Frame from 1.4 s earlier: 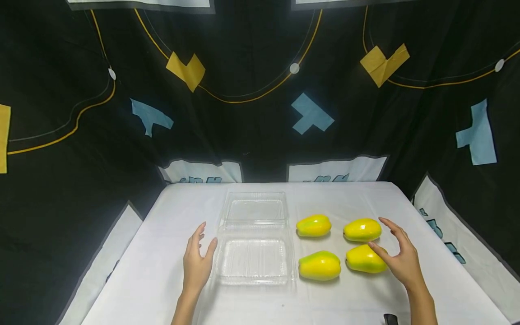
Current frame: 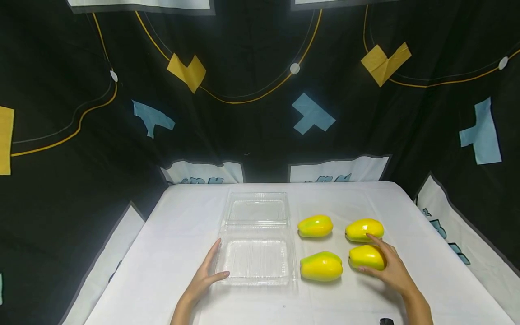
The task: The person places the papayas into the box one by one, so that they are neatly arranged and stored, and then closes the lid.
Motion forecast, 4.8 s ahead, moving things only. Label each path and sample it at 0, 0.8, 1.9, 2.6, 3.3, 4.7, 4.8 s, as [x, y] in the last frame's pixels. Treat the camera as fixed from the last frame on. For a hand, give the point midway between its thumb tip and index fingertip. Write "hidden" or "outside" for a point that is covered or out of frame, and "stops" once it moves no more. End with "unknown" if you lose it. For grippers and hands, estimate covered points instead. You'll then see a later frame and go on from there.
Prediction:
yellow-green papaya: [368, 258] [369, 258] [370, 257] [350, 237] [286, 222] [235, 236] [235, 236]
right hand: [356, 248] [357, 252] [359, 252] [340, 235] [279, 221] [228, 235] [228, 236]

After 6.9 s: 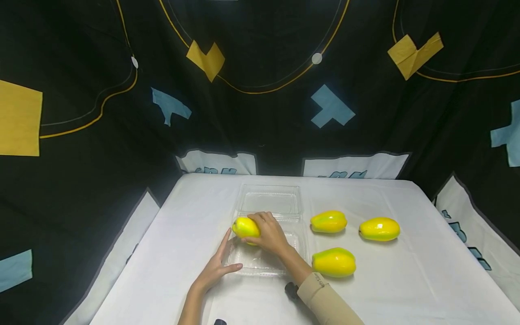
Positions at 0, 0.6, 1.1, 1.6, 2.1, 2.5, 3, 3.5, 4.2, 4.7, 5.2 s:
right hand: [240, 227] [239, 228] [239, 228] [238, 227] [238, 227] [238, 227] [241, 222] [269, 219] [316, 237] [315, 248] [315, 254]

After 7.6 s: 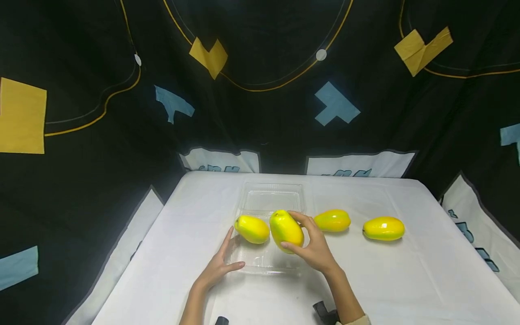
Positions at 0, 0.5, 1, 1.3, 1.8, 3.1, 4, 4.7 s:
large yellow-green papaya: [287, 231] [260, 241] [254, 246] [251, 248] [249, 249] stops
right hand: [279, 228] [251, 238] [246, 243] [243, 245] stops

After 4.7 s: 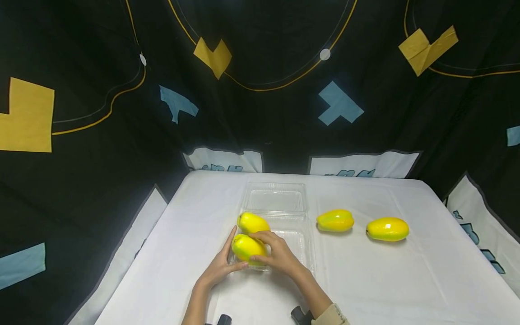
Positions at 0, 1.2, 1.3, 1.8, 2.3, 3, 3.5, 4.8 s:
right hand: [244, 245] [246, 246] [246, 246] [246, 246] [246, 245] [251, 238] [288, 215] [371, 211]

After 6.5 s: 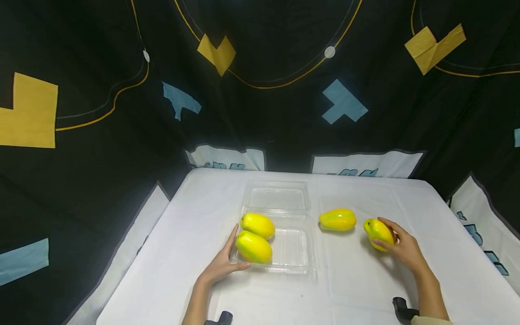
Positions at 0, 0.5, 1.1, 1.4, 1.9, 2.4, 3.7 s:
yellow-green papaya: [379, 234] [375, 230] [357, 209] [338, 204] [301, 211] [291, 221] [288, 227]
right hand: [368, 227] [367, 222] [348, 203] [329, 198] [291, 206] [281, 217] [277, 224]

